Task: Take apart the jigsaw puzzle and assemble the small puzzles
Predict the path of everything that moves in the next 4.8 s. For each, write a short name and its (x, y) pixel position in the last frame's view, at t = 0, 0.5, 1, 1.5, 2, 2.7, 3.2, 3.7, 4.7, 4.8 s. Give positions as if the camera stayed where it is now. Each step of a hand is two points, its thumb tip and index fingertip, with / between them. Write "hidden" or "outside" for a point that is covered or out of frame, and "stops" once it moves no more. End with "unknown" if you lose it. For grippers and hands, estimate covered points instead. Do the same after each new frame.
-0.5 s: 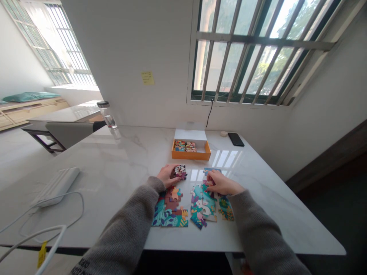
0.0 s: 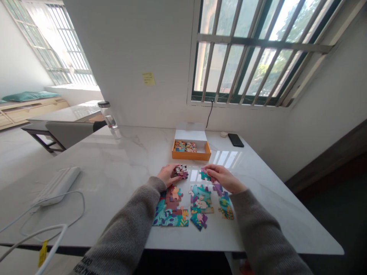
stack of puzzle pieces: (181, 171) (181, 172) (184, 174) (188, 173) (189, 172) (189, 172) (194, 167) (191, 169) (179, 169) (179, 170)
teal and magenta puzzle piece: (206, 175) (187, 178) hidden hidden hidden hidden hidden hidden hidden hidden
dark red and navy puzzle piece: hidden hidden hidden (162, 186) (164, 181) (173, 176) (179, 174) (184, 174) hidden hidden
left hand: (181, 177)/(181, 166) (180, 182)/(181, 166) (177, 180)/(178, 167) (161, 192)/(160, 184) (166, 179)/(161, 178) (174, 173)/(168, 173) (179, 174)/(175, 175) (181, 175)/(179, 177) (178, 177)/(180, 163) (178, 177)/(179, 163)
right hand: (206, 171)/(203, 171) (189, 176)/(188, 176) (186, 178)/(183, 167) (189, 178)/(186, 166) (189, 176)/(187, 165) (187, 178)/(185, 166) (193, 170)/(193, 160) (194, 174)/(188, 164) (186, 193)/(185, 182) (186, 194)/(185, 185)

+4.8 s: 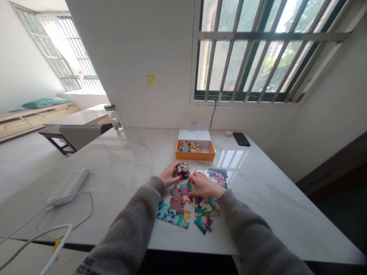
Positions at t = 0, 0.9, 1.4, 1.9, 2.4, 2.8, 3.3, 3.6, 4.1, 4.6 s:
stack of puzzle pieces: (182, 170) (184, 172) (188, 173) (191, 170) (191, 171) (184, 169) (184, 169) (184, 169) (185, 170) (188, 173)
red-brown puzzle piece: (177, 194) (177, 194) (177, 191) (171, 183) (184, 177) hidden hidden hidden hidden hidden
orange and teal puzzle piece: (186, 198) (186, 198) (186, 198) (186, 198) (186, 198) (186, 198) (187, 193) (187, 183) hidden hidden
left hand: (182, 178)/(182, 163) (183, 179)/(185, 163) (176, 202)/(177, 187) (170, 180)/(171, 177) (180, 177)/(178, 178) (185, 176)/(183, 160) (185, 177)/(185, 162) (184, 177)/(186, 163) (185, 178)/(187, 164) (173, 197)/(179, 182)
right hand: (190, 195)/(189, 185) (185, 177)/(183, 163) (188, 178)/(186, 164) (191, 174)/(190, 162) (194, 176)/(188, 164) (191, 177)/(183, 161) (189, 202)/(191, 191) (189, 187)/(191, 184) (190, 174)/(190, 167) (188, 177)/(187, 164)

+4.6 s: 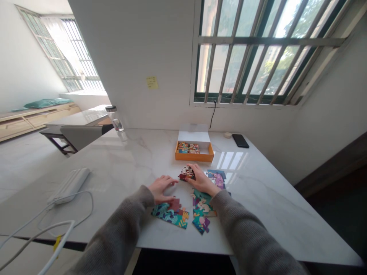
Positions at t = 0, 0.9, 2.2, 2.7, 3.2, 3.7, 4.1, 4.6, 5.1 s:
brown puzzle piece: (174, 203) (184, 180) hidden hidden hidden hidden hidden hidden hidden
teal leaf-patterned puzzle piece: (170, 215) (170, 215) (170, 215) (170, 215) (172, 212) (176, 185) (184, 180) hidden hidden
left hand: (173, 198)/(178, 183) (181, 180)/(179, 179) (187, 179)/(187, 164) (166, 199)/(172, 185) (169, 218)/(173, 205) (175, 187)/(176, 186) (181, 180)/(179, 180) (178, 178)/(178, 175) (161, 209)/(163, 196)

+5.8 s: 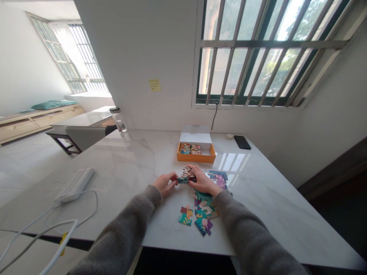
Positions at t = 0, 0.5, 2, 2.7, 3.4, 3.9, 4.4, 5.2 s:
teal puzzle piece with yellow leaves: (186, 216) (186, 216) (188, 185) hidden hidden hidden hidden hidden
teal and white puzzle piece: hidden hidden hidden (209, 199) (208, 183) (191, 178) (192, 179) hidden
left hand: (178, 182)/(178, 182) (186, 181)/(184, 163) (184, 182)/(186, 163) (185, 183)/(188, 165) (185, 183)/(188, 165) (189, 185)/(187, 164) (187, 188)/(188, 165) (187, 185)/(187, 164)
right hand: (191, 182)/(186, 166) (193, 181)/(187, 166) (192, 186)/(190, 181) (206, 201)/(203, 188) (205, 186)/(208, 188) (191, 177)/(191, 179) (196, 179)/(194, 180) (194, 183)/(193, 166)

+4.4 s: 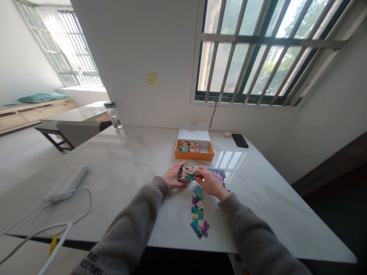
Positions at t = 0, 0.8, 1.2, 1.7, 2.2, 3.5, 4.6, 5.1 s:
lilac patterned puzzle piece: (220, 178) (220, 178) (220, 178) (219, 177) (214, 170) hidden hidden hidden
blue puzzle piece: hidden (211, 173) (211, 173) (211, 173) (211, 173) (211, 172) (193, 176) (195, 178)
right hand: (195, 177)/(192, 178) (193, 181)/(192, 164) (193, 181)/(190, 162) (216, 176)/(216, 168) (215, 170)/(219, 170) (212, 176)/(212, 169) (197, 179)/(200, 181) (195, 179)/(200, 179)

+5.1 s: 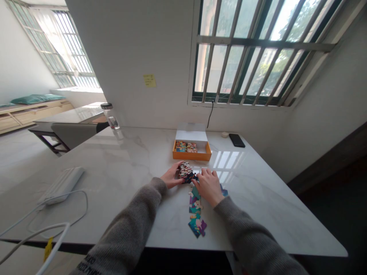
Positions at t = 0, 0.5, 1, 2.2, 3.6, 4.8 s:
blue corner puzzle piece: hidden hidden (200, 179) (188, 176) hidden hidden
teal animal-patterned puzzle pieces: (195, 201) (195, 201) (195, 201) (195, 201) (195, 199) (194, 184)
right hand: (193, 179)/(197, 179) (191, 178)/(193, 177) (204, 183)/(202, 176) (190, 178)/(192, 173) (195, 204)/(195, 193) (193, 179)/(195, 181)

